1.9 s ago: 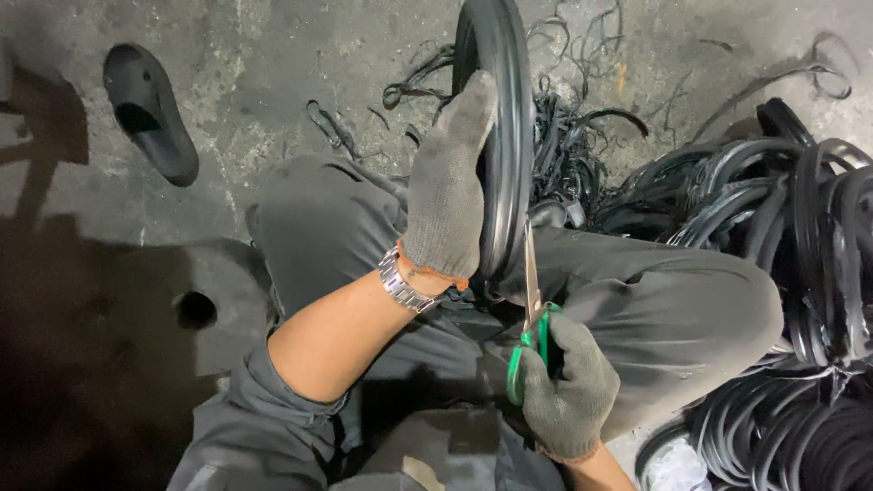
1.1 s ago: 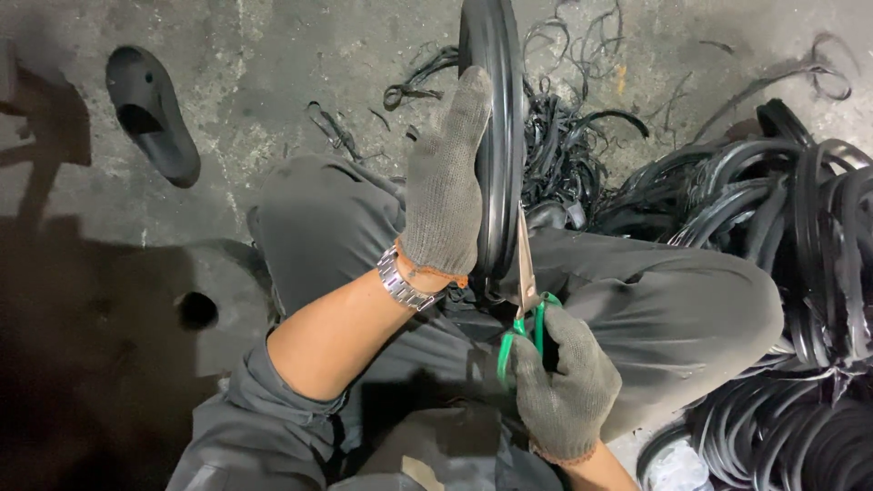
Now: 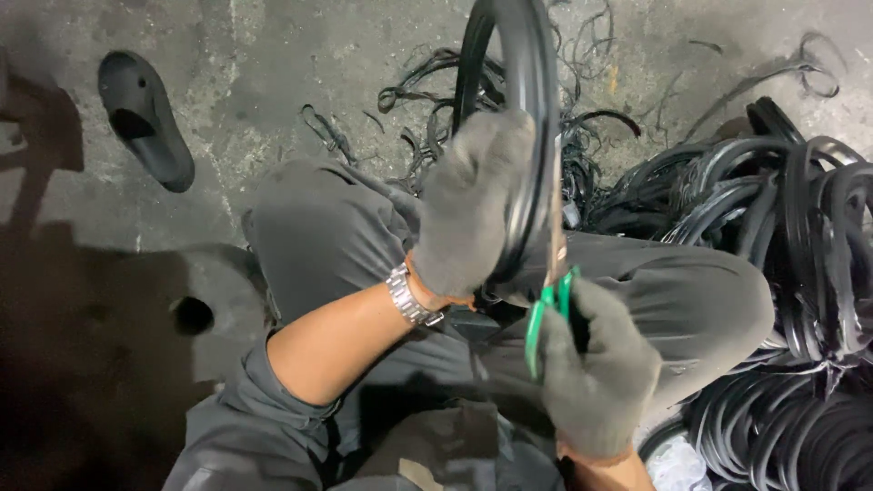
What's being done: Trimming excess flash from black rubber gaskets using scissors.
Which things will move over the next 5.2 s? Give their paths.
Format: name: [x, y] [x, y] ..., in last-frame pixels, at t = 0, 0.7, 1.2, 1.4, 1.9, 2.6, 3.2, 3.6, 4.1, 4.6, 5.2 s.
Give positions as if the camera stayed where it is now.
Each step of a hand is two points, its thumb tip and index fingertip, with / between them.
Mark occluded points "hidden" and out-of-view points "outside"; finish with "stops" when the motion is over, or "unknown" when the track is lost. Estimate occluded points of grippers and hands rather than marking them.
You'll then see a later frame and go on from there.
black rubber ring gasket: [511, 136] [518, 169] [494, 149] [492, 152] [492, 146] [490, 144] [513, 162] [507, 160] [500, 156] [498, 153] [499, 148]
green-handled scissors: [555, 267] [559, 291] [522, 313] [517, 312] [521, 302] [520, 287] [594, 235] [543, 308] [520, 315] [520, 314] [520, 306]
left hand: [511, 133]/[537, 163] [512, 116]/[547, 148] [475, 97]/[505, 98] [468, 94]/[504, 114] [475, 114]/[490, 95] [477, 101]/[503, 101] [511, 128]/[534, 148] [502, 110]/[530, 133] [484, 102]/[511, 108] [482, 109]/[506, 101] [487, 119]/[493, 95]
right hand: [548, 310]/[565, 282] [556, 321]/[561, 299] [521, 348]/[537, 314] [516, 346]/[534, 317] [511, 334]/[535, 310] [512, 326]/[536, 300] [596, 267]/[584, 253] [539, 343]/[545, 313] [518, 352]/[536, 321] [514, 348]/[537, 320] [511, 343]/[535, 314]

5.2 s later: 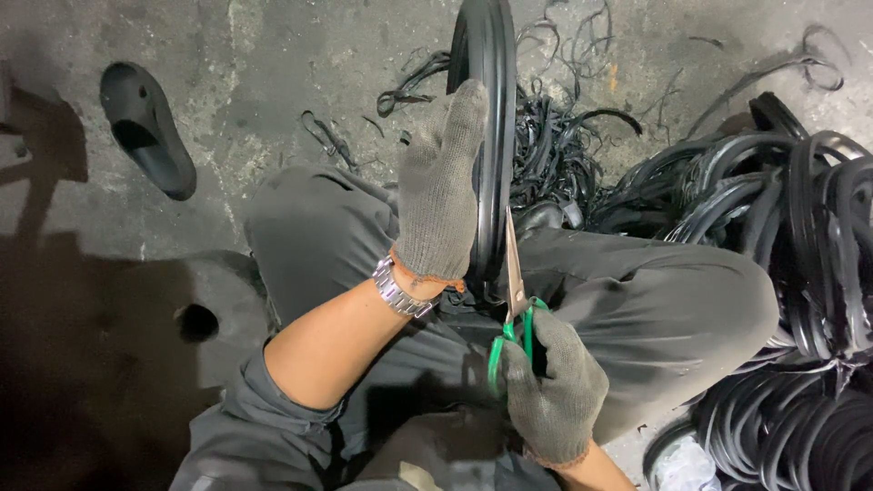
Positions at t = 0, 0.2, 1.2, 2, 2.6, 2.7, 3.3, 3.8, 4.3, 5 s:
black rubber ring gasket: [488, 145] [488, 142] [518, 154] [493, 156] [493, 153] [492, 153] [494, 150] [516, 161] [510, 169] [487, 155]
green-handled scissors: [516, 303] [515, 299] [618, 219] [520, 320] [517, 311] [517, 311] [519, 305] [579, 256] [545, 307] [521, 324]
left hand: [474, 116]/[481, 91] [473, 106]/[489, 92] [514, 126]/[538, 145] [478, 109]/[502, 113] [475, 112]/[494, 98] [477, 109]/[499, 102] [480, 118]/[494, 98] [543, 159]/[548, 162] [498, 120]/[522, 159] [461, 107]/[491, 101]
right hand: [507, 340]/[531, 311] [505, 336]/[528, 306] [628, 246]/[595, 238] [517, 354]/[534, 323] [513, 348]/[528, 320] [514, 348]/[528, 320] [516, 343]/[532, 314] [566, 298]/[583, 270] [547, 338]/[556, 308] [517, 356]/[536, 325]

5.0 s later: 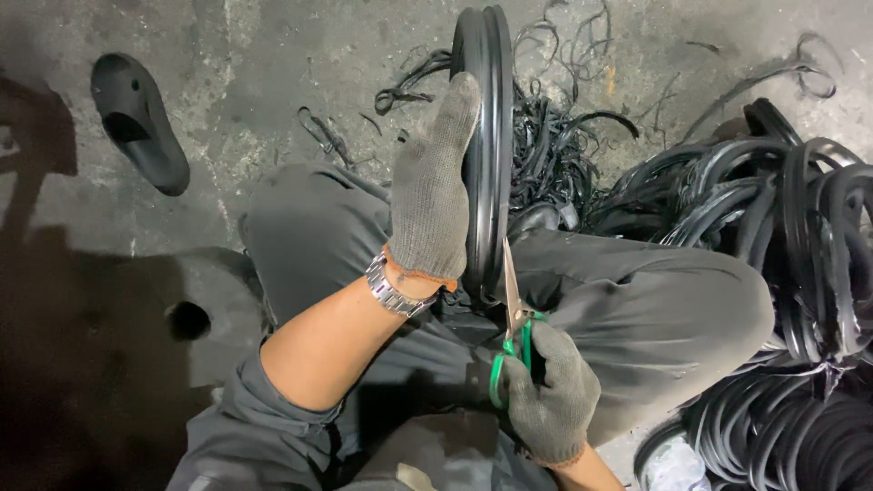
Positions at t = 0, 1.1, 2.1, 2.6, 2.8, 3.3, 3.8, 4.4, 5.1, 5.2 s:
black rubber ring gasket: [484, 153] [497, 159] [484, 158] [494, 163] [497, 164] [486, 159] [490, 160] [482, 155] [507, 171] [509, 173]
green-handled scissors: [514, 322] [537, 290] [514, 307] [530, 282] [552, 259] [518, 319] [516, 313] [515, 306] [590, 246] [575, 265]
left hand: [459, 103]/[489, 99] [487, 107]/[508, 144] [466, 107]/[489, 116] [500, 124]/[519, 146] [493, 119]/[522, 143] [461, 104]/[496, 114] [479, 141]/[486, 97] [467, 114]/[474, 92] [505, 141]/[531, 177] [501, 126]/[519, 155]
right hand: [511, 354]/[529, 324] [536, 327]/[549, 300] [513, 343]/[528, 314] [527, 319]/[545, 292] [545, 301]/[555, 277] [517, 352]/[536, 321] [513, 347]/[533, 321] [510, 343]/[528, 316] [583, 284]/[591, 262] [573, 306]/[584, 282]

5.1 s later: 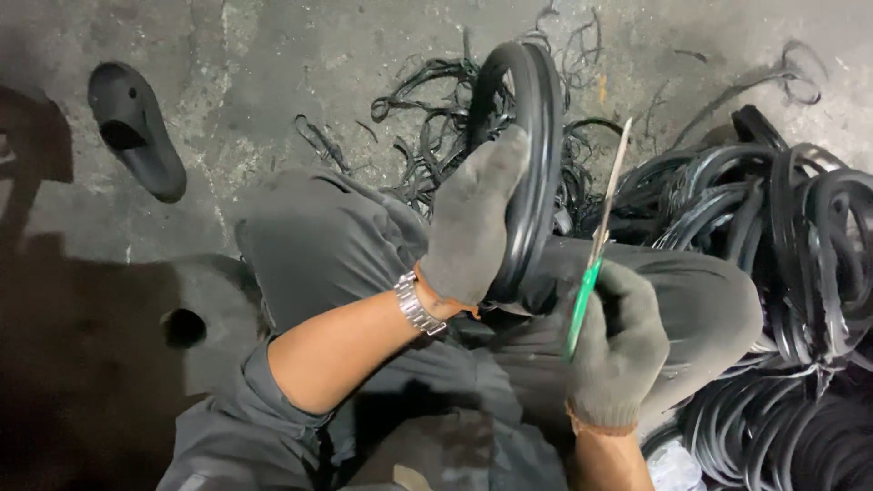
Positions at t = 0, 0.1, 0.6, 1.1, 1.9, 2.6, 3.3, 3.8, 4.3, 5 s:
black rubber ring gasket: [518, 172] [519, 174] [497, 164] [497, 164] [496, 159] [495, 152] [495, 156] [503, 157] [522, 160] [505, 162]
green-handled scissors: [597, 248] [581, 267] [525, 323] [522, 322] [522, 317] [520, 309] [521, 307] [524, 303] [595, 257] [521, 319]
left hand: [518, 143]/[542, 179] [514, 127]/[529, 157] [487, 105]/[520, 132] [486, 127]/[493, 94] [487, 114]/[513, 125] [482, 111]/[499, 100] [493, 123]/[499, 101] [501, 112]/[518, 133] [534, 148]/[542, 170] [494, 117]/[512, 138]
right hand: [590, 286]/[598, 265] [579, 308]/[590, 284] [521, 356]/[542, 326] [517, 354]/[539, 325] [515, 349]/[537, 324] [517, 345]/[534, 320] [518, 344]/[534, 317] [520, 341]/[536, 315] [585, 291]/[580, 279] [518, 354]/[537, 325]

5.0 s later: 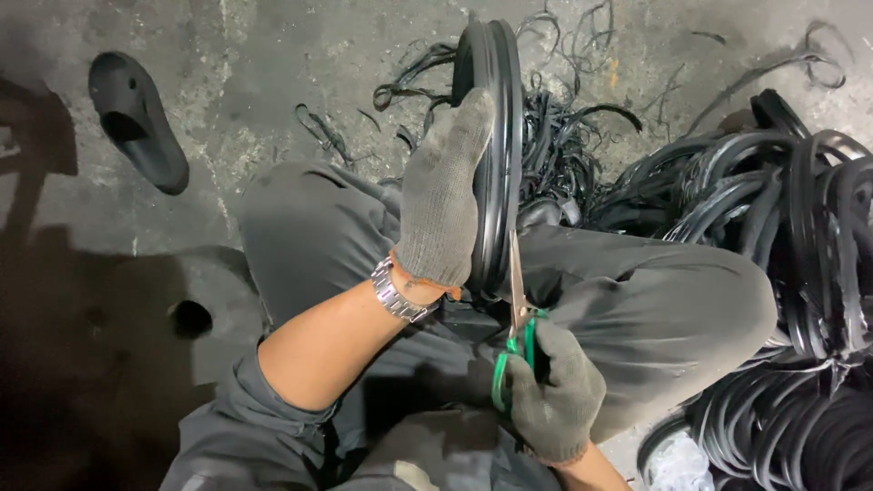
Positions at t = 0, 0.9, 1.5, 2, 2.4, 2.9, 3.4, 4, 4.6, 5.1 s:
black rubber ring gasket: [492, 158] [506, 160] [498, 158] [502, 155] [513, 161] [510, 172] [495, 162] [492, 157] [491, 150] [512, 157]
green-handled scissors: [518, 316] [556, 292] [523, 319] [524, 312] [555, 277] [545, 302] [522, 314] [520, 309] [521, 301] [555, 262]
left hand: [478, 111]/[500, 132] [504, 126]/[526, 159] [486, 116]/[514, 142] [493, 129]/[510, 122] [522, 152]/[534, 171] [508, 116]/[527, 162] [481, 102]/[508, 123] [487, 107]/[500, 114] [489, 104]/[508, 120] [524, 151]/[535, 153]
right hand: [515, 352]/[534, 323] [552, 324]/[560, 301] [518, 352]/[541, 322] [520, 349]/[538, 319] [548, 316]/[565, 290] [545, 337]/[558, 308] [518, 346]/[537, 319] [518, 346]/[533, 319] [516, 339]/[536, 312] [548, 296]/[567, 268]

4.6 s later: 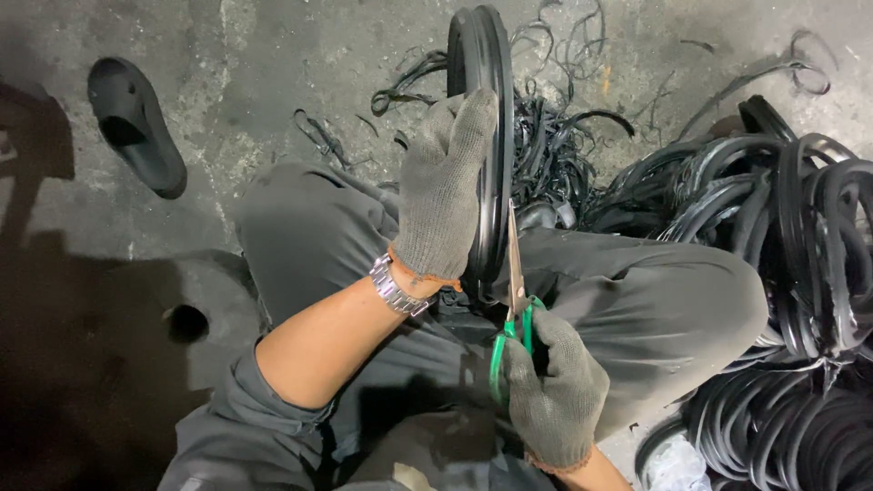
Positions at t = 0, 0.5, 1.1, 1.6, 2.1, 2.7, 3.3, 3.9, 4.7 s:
black rubber ring gasket: [486, 150] [506, 157] [506, 175] [498, 160] [497, 160] [489, 159] [504, 162] [486, 160] [489, 160]
green-handled scissors: [517, 300] [550, 260] [542, 294] [520, 311] [523, 309] [516, 312] [547, 259] [556, 289] [523, 297]
left hand: [484, 104]/[502, 121] [519, 150]/[530, 152] [492, 122]/[528, 153] [483, 117]/[510, 139] [490, 111]/[511, 146] [476, 105]/[498, 139] [502, 135]/[518, 166] [535, 164]/[516, 152] [480, 130]/[515, 150]
right hand: [512, 338]/[532, 310] [543, 295]/[562, 267] [539, 331]/[555, 304] [518, 345]/[534, 316] [521, 343]/[542, 313] [512, 344]/[530, 319] [540, 302]/[553, 280] [547, 322]/[564, 299] [521, 332]/[544, 304]

